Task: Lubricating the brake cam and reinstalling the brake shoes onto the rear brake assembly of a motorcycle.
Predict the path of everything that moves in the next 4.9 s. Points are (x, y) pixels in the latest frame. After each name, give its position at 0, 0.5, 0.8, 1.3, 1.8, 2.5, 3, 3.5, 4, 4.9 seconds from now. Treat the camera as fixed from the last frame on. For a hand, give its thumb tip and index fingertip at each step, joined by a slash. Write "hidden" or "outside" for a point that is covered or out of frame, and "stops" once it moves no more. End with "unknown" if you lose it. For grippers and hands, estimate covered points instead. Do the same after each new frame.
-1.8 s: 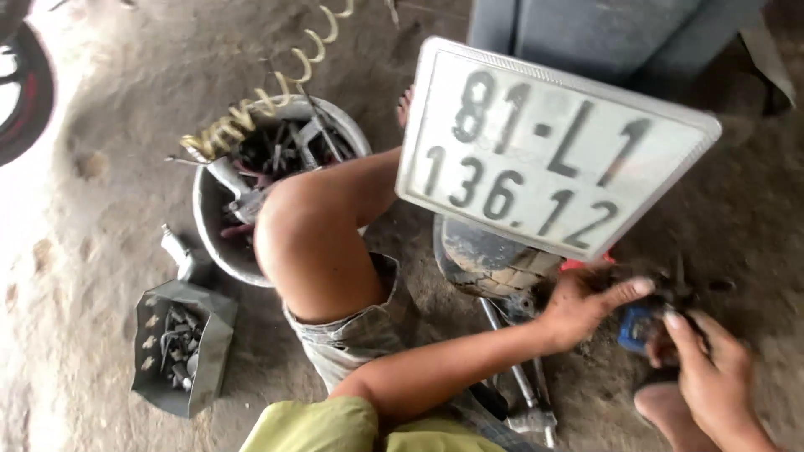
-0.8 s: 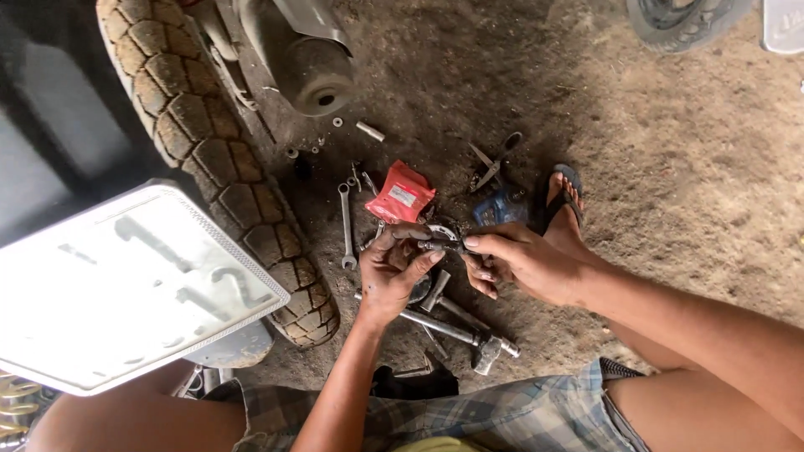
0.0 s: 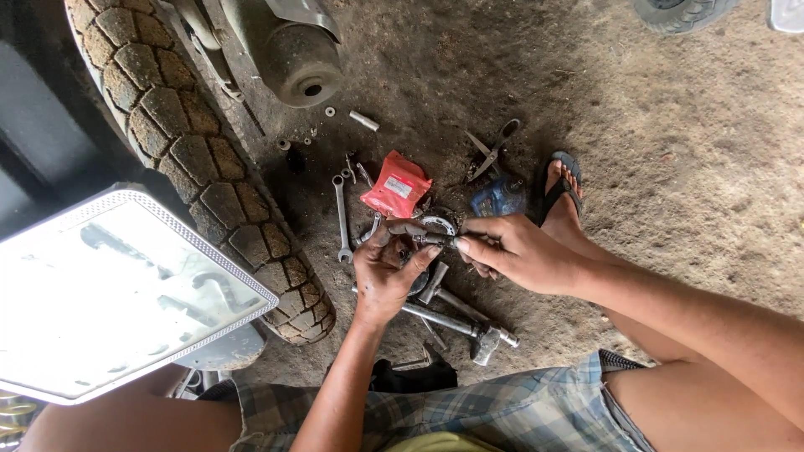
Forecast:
left hand: (437, 249)/(422, 233) (438, 253)/(421, 236) (437, 250)/(422, 237) (433, 244)/(418, 244) (435, 245)/(411, 239) (428, 244)/(395, 228) (429, 243)/(387, 221) (428, 245)/(388, 206) (424, 249)/(381, 211) (432, 251)/(392, 221)
right hand: (470, 246)/(467, 258) (468, 247)/(473, 245) (467, 251)/(469, 239) (471, 252)/(470, 257) (464, 254)/(469, 244) (465, 252)/(471, 249) (459, 253)/(468, 256) (463, 247)/(468, 242) (461, 253)/(472, 235) (465, 253)/(472, 263)

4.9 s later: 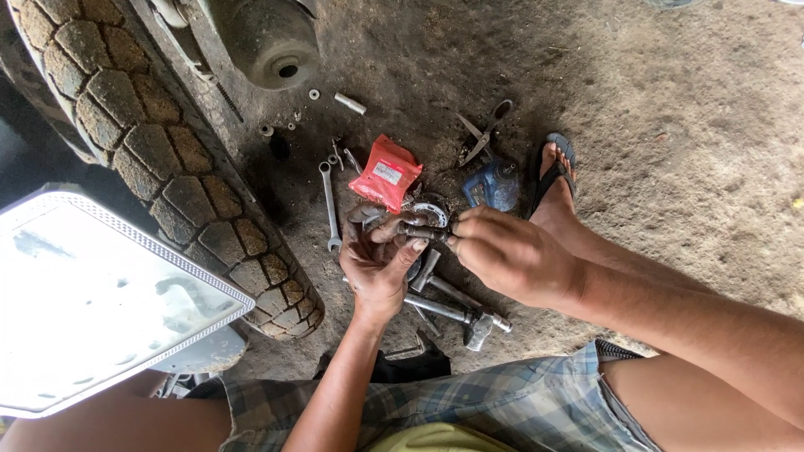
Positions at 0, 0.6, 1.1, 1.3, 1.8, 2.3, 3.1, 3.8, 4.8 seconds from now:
left hand: (421, 243)/(379, 213) (419, 248)/(378, 219) (416, 246)/(379, 219) (420, 245)/(389, 216) (419, 245)/(366, 196) (421, 242)/(373, 199) (421, 244)/(370, 201) (423, 245)/(372, 202) (420, 244)/(362, 196)
right hand: (455, 245)/(463, 255) (455, 238)/(455, 239) (450, 246)/(462, 246) (443, 241)/(446, 235) (449, 231)/(451, 237) (447, 242)/(451, 242) (450, 249)/(459, 236) (455, 246)/(465, 248) (454, 249)/(454, 244)

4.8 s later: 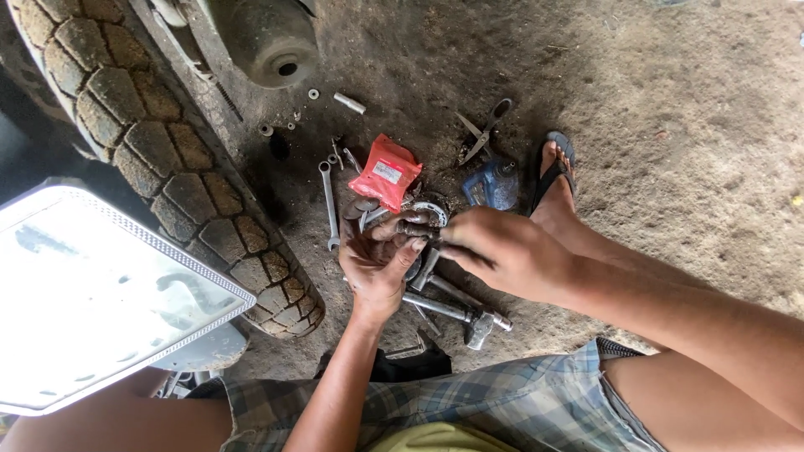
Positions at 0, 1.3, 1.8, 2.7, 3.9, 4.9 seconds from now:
left hand: (420, 243)/(361, 195) (414, 241)/(360, 200) (411, 235)/(375, 206) (433, 234)/(413, 211) (429, 237)/(418, 221) (424, 236)/(417, 217)
right hand: (454, 248)/(454, 242) (450, 245)/(453, 239) (460, 226)/(469, 224) (453, 223)/(456, 224) (456, 227)/(464, 224) (453, 239)/(459, 229)

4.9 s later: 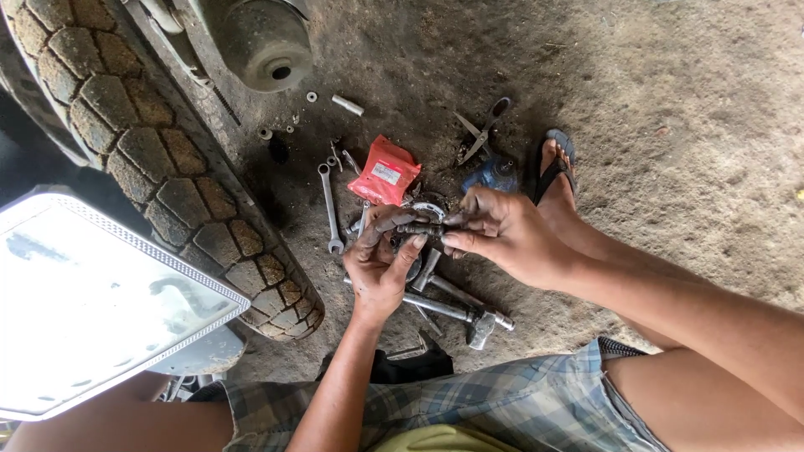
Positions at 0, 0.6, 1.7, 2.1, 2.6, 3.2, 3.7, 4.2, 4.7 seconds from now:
metal brake cam shaft: (428, 229) (515, 140) (535, 122) (511, 138) (489, 151) (488, 153) (490, 152) (490, 156) (491, 163)
blue oil bottle: (490, 176) (490, 176) (459, 189) (451, 153) (467, 175) (482, 175) (482, 173) (492, 180) (504, 184)
left hand: (421, 238)/(413, 219) (465, 204)/(452, 183) (468, 199)/(435, 178) (428, 192)/(413, 143) (431, 205)/(424, 161) (443, 209)/(429, 172) (441, 210)/(423, 174) (446, 216)/(427, 182) (451, 219)/(430, 187)
right hand: (450, 241)/(456, 231) (546, 144)/(554, 133) (549, 126)/(551, 119) (516, 144)/(521, 136) (504, 158)/(503, 149) (497, 159)/(500, 152) (498, 159)/(499, 154) (501, 165)/(503, 157) (499, 171)/(501, 165)

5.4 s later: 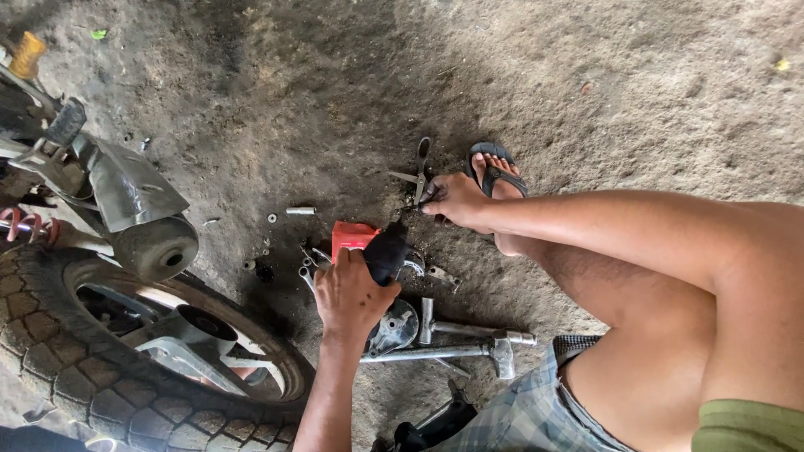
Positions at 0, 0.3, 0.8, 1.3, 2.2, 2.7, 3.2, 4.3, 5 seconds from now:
metal brake cam shaft: (421, 202) (418, 203) (400, 169) (414, 185) (371, 229) (352, 277) (343, 276) (366, 267) (371, 271)
blue oil bottle: (384, 255) (389, 254) (408, 262) (434, 243) (388, 265) stops
round brake backing plate: (394, 325) (394, 325) (394, 325) (394, 325) (390, 312) (298, 328) (281, 338) (284, 343) (299, 338)
left hand: (388, 279)/(361, 261) (390, 284)/(365, 260) (420, 273)/(396, 247) (455, 265)/(418, 243) (423, 313)/(384, 286) (294, 328)/(345, 266) (291, 316)/(338, 264) (339, 353)/(324, 276) (357, 353)/(334, 274)
right hand: (430, 208)/(432, 197) (429, 207)/(429, 198) (412, 174)/(412, 163) (430, 185)/(429, 173) (400, 223)/(390, 213) (386, 273)/(367, 262) (371, 269)/(356, 264) (381, 276)/(388, 267) (379, 270)/(390, 272)

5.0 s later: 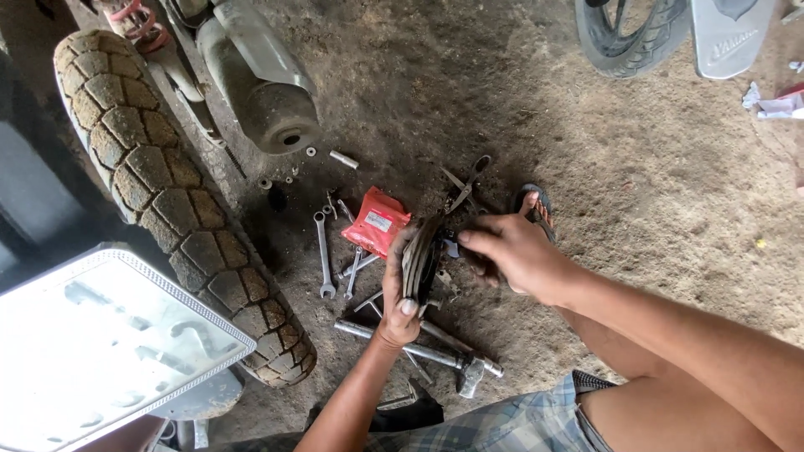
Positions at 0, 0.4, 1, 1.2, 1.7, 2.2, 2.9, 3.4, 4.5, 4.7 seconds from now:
left hand: (414, 306)/(410, 224) (409, 300)/(415, 219) (408, 308)/(412, 222) (409, 306)/(415, 220) (403, 310)/(411, 223) (405, 315)/(414, 226) (399, 303)/(413, 219) (408, 318)/(417, 225) (402, 325)/(412, 230) (407, 312)/(416, 224)
right hand: (467, 241)/(463, 249) (467, 243)/(462, 234) (459, 247)/(462, 238) (468, 248)/(461, 246) (467, 247)/(474, 256) (461, 248)/(463, 270) (472, 255)/(478, 248) (462, 241)/(468, 265) (452, 246)/(467, 269) (458, 248)/(477, 265)

